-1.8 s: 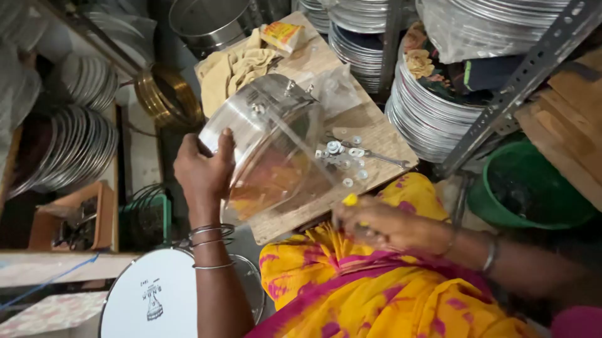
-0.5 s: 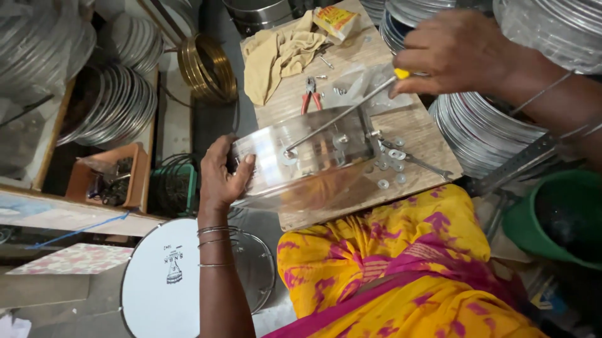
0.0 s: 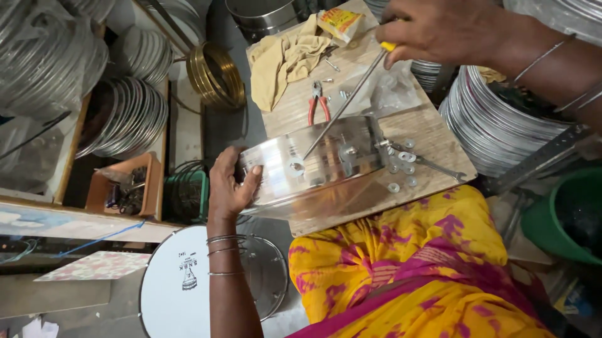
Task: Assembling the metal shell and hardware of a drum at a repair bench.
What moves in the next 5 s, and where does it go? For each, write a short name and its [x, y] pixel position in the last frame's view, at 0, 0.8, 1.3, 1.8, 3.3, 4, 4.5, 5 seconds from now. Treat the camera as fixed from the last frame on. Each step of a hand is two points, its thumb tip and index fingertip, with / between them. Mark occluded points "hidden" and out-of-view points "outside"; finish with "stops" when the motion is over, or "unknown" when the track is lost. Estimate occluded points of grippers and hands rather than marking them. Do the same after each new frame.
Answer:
shiny steel drum shell: [310, 167] [311, 161] [310, 163] [316, 153] [347, 121] [351, 133] [348, 136] [348, 138]
yellow-handled screwdriver: [357, 88] [348, 86] [340, 92] [338, 112] [377, 97] [405, 132] [417, 130] [422, 166]
left hand: [260, 169]/[247, 153] [260, 169]/[245, 155] [262, 170]/[247, 155] [269, 156]/[254, 156] [333, 146]/[287, 79] [353, 138]/[320, 88] [342, 117]/[316, 102] [349, 132]/[324, 104]
right hand: [389, 65]/[383, 37] [376, 60]/[369, 32] [367, 69]/[357, 40] [363, 97]/[371, 69] [398, 87]/[409, 73] [432, 123]/[437, 115] [440, 125]/[449, 113] [444, 164]/[449, 157]

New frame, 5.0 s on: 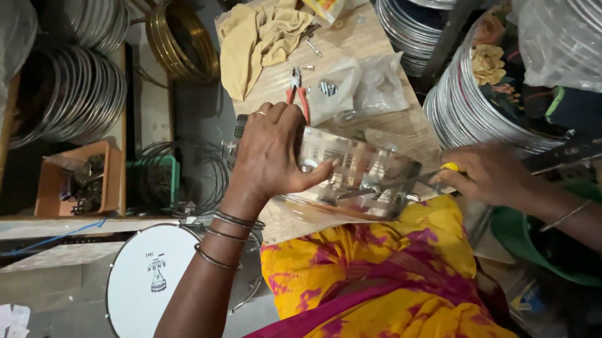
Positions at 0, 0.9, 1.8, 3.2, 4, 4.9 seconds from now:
shiny steel drum shell: [329, 167] [324, 162] [318, 163] [315, 130] [314, 131] [317, 122]
yellow-handled screwdriver: [409, 180] [385, 152] [377, 145] [355, 79] [350, 97] [352, 90]
left hand: [330, 161]/[301, 122] [308, 141]/[275, 121] [296, 142]/[265, 121] [302, 157]/[257, 72] [282, 113]/[249, 118] [281, 99]/[254, 104]
right hand: [434, 182]/[440, 171] [406, 150]/[429, 139] [393, 146]/[421, 128] [379, 70]/[392, 51] [365, 41]/[372, 53] [367, 69]/[381, 67]

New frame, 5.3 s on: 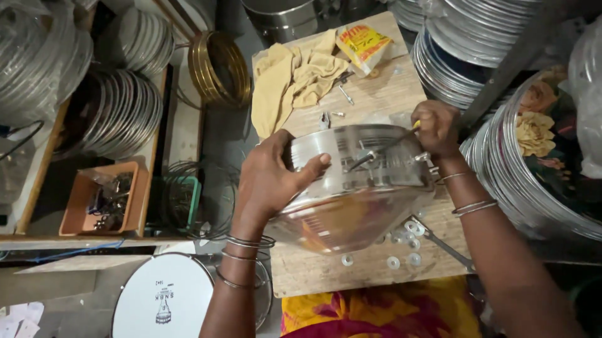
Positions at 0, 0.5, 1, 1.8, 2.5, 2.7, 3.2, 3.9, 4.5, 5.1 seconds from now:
shiny steel drum shell: [348, 183] [355, 192] [355, 201] [347, 205] [356, 208] [358, 210] [365, 210] [364, 222] [367, 219] [359, 216]
yellow-handled screwdriver: [390, 144] [401, 142] [396, 147] [390, 164] [403, 165] [410, 165] [421, 165] [432, 169] [446, 176] [438, 181]
left hand: [328, 158]/[296, 155] [328, 169]/[291, 175] [328, 182]/[304, 151] [365, 198]/[315, 154] [363, 217]/[341, 143] [370, 214]/[346, 144] [374, 197]/[349, 144] [361, 215]/[342, 161] [378, 209]/[356, 153] [373, 196]/[351, 147]
right hand: [421, 108]/[417, 122] [431, 107]/[443, 117] [433, 108]/[426, 123] [421, 159]/[431, 148] [432, 159]/[439, 148] [437, 158]/[444, 146] [453, 166]/[462, 161] [467, 174]/[485, 159] [461, 190]/[494, 174] [472, 200]/[477, 207]

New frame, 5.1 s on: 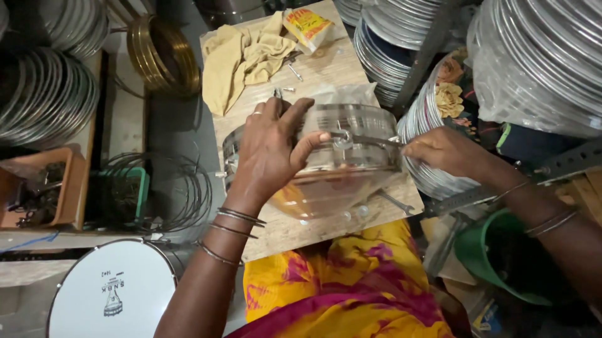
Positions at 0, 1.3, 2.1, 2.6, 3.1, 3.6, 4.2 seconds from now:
shiny steel drum shell: [318, 158] [321, 193] [305, 195] [295, 186] [292, 196] [274, 189] [279, 233]
yellow-handled screwdriver: [381, 143] [398, 197] [349, 224] [327, 221] [320, 228] [378, 239] [353, 217]
left hand: [329, 135]/[307, 98] [300, 191]/[264, 170] [261, 198]/[226, 193] [260, 192]/[225, 204] [258, 204]/[226, 214] [219, 207]/[202, 218] [320, 184]/[309, 192]
right hand: [409, 154]/[413, 162] [429, 227]/[419, 238] [360, 281]/[360, 284] [323, 278]/[324, 288] [321, 275]/[328, 287] [375, 270]/[374, 254] [343, 248]/[345, 236]

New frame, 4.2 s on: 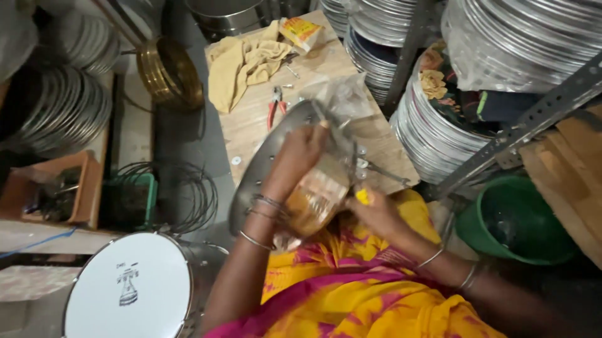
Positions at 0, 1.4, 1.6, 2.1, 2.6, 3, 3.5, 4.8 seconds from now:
shiny steel drum shell: [293, 177] [274, 142] [277, 142] [294, 138] [299, 121] [281, 123] [285, 113] [257, 123]
yellow-handled screwdriver: [356, 174] [354, 120] [355, 120] [342, 115] [323, 107] [298, 119] [281, 116] [228, 131]
left hand: [326, 126]/[317, 142] [237, 85]/[239, 104] [239, 85]/[240, 103] [256, 83]/[263, 100] [304, 108]/[301, 118] [275, 113]/[274, 123] [306, 113]/[302, 121] [249, 129]/[247, 137]
right hand: [349, 201]/[350, 194] [392, 135]/[389, 117] [393, 134]/[388, 117] [371, 132]/[369, 114] [332, 175]/[325, 141] [317, 197]/[305, 167] [254, 190]/[253, 162] [238, 232]/[247, 208]

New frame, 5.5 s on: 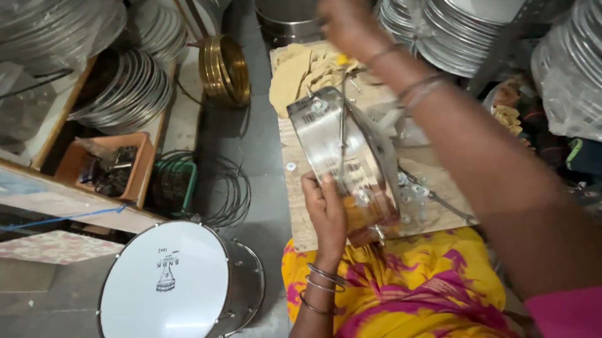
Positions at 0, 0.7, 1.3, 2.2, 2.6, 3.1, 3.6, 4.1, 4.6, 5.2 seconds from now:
shiny steel drum shell: [343, 164] [372, 156] [343, 131] [368, 152] [335, 145] [349, 127] [375, 132] [394, 176] [402, 180] [392, 171]
yellow-handled screwdriver: [343, 99] [406, 103] [362, 145] [368, 119] [370, 111] [359, 134] [335, 116] [384, 132] [431, 147] [420, 150]
left hand: [328, 177]/[329, 172] [377, 187]/[370, 175] [345, 156]/[343, 151] [358, 196]/[349, 195] [319, 157]/[315, 156] [340, 157]/[333, 155] [360, 177]/[352, 174] [390, 188]/[373, 193] [371, 168]/[344, 183] [361, 140]/[331, 154]
right hand: [323, 27]/[320, 23] [455, 61]/[466, 59] [368, 211]/[375, 190] unknown

